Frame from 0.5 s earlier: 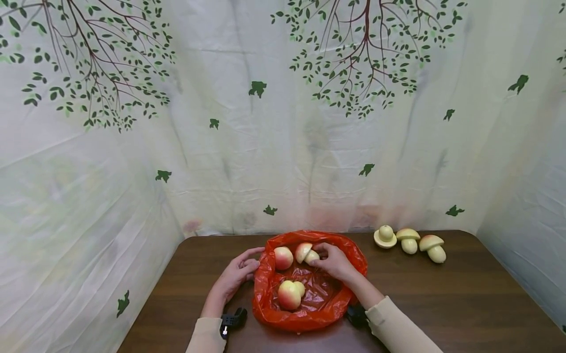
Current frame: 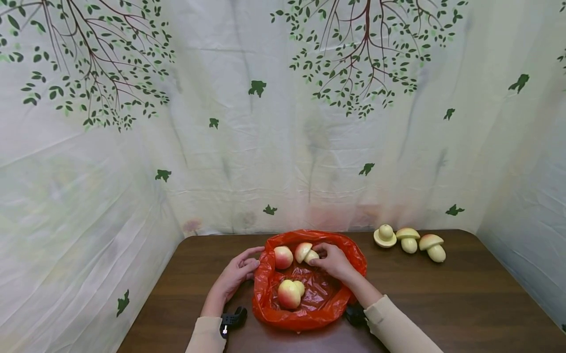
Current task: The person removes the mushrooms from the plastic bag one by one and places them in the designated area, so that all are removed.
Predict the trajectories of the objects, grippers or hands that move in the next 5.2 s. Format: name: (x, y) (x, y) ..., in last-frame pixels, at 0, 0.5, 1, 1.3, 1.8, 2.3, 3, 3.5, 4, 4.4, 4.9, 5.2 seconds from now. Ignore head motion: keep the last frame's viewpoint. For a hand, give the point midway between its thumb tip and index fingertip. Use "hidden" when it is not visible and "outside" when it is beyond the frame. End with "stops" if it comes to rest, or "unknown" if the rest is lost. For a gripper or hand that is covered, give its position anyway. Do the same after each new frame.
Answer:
toy mushroom with red-yellow cap: (306, 254) (305, 254) (309, 251) (310, 248) (315, 243) (319, 242) (328, 237) (335, 236) (341, 235) (346, 236) (354, 237) (358, 237)
right hand: (303, 256) (302, 256) (306, 254) (308, 251) (312, 247) (316, 245) (325, 241) (332, 240) (338, 240) (342, 240) (349, 241) (355, 241)

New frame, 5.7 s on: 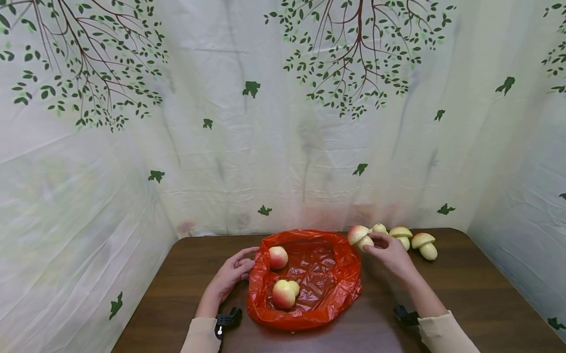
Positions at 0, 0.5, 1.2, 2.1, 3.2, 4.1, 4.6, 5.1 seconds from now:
toy mushroom with red-yellow cap: (360, 237) (368, 240) (372, 244) (382, 251) (384, 253) (381, 267) stops
right hand: (357, 241) (365, 246) (372, 251) (377, 258) (377, 258) (381, 252) (382, 245) (377, 239)

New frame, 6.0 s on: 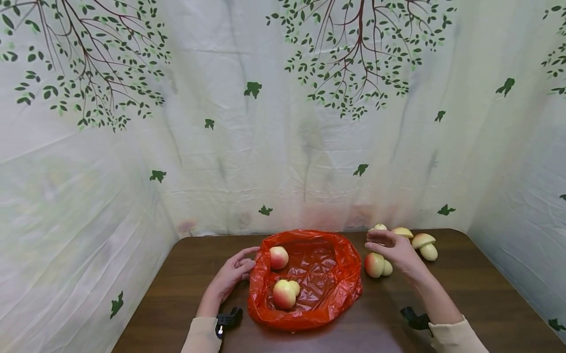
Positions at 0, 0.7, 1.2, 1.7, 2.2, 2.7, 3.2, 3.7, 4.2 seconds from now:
right hand: (358, 238) (344, 239) (332, 242) (323, 247) (315, 251) (307, 257) (300, 262) (294, 267) (290, 271)

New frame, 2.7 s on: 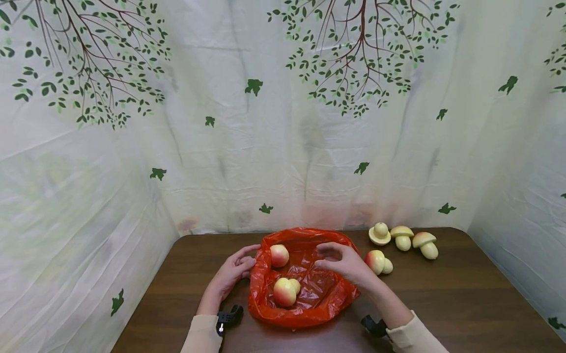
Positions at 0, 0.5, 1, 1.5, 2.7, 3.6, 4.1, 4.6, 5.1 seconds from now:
right hand: (308, 256) (301, 261) (295, 266) (290, 270) (281, 277) (276, 282) stops

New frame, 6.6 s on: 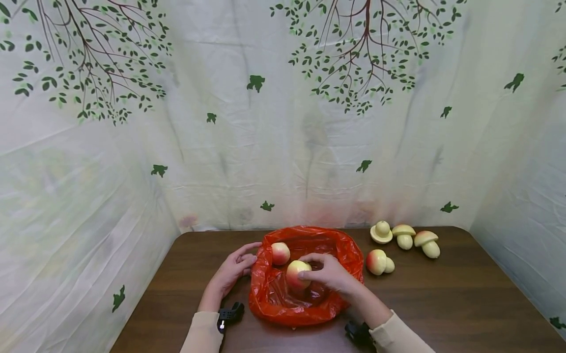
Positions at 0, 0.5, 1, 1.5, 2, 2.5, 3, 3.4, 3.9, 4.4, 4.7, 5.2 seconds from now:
toy mushroom with red-yellow cap: (299, 275) (304, 271) (312, 266) (318, 261) (325, 255) (331, 251) (335, 249) (342, 246) (351, 243) (363, 240) (368, 239) (372, 239)
right hand: (289, 269) (295, 265) (302, 260) (310, 256) (317, 249) (323, 245) (327, 243) (333, 241) (344, 237) (356, 233) (362, 232) (365, 233)

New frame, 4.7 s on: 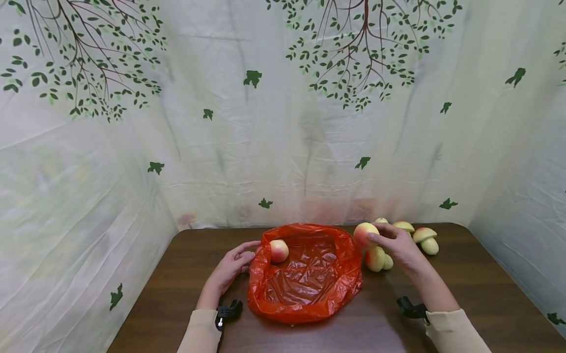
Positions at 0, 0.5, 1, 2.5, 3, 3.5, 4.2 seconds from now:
toy mushroom with red-yellow cap: (366, 236) (371, 236) (375, 237) (382, 241) (388, 241) (393, 242) (402, 245)
right hand: (360, 229) (363, 231) (368, 232) (375, 236) (381, 236) (386, 236) (395, 240)

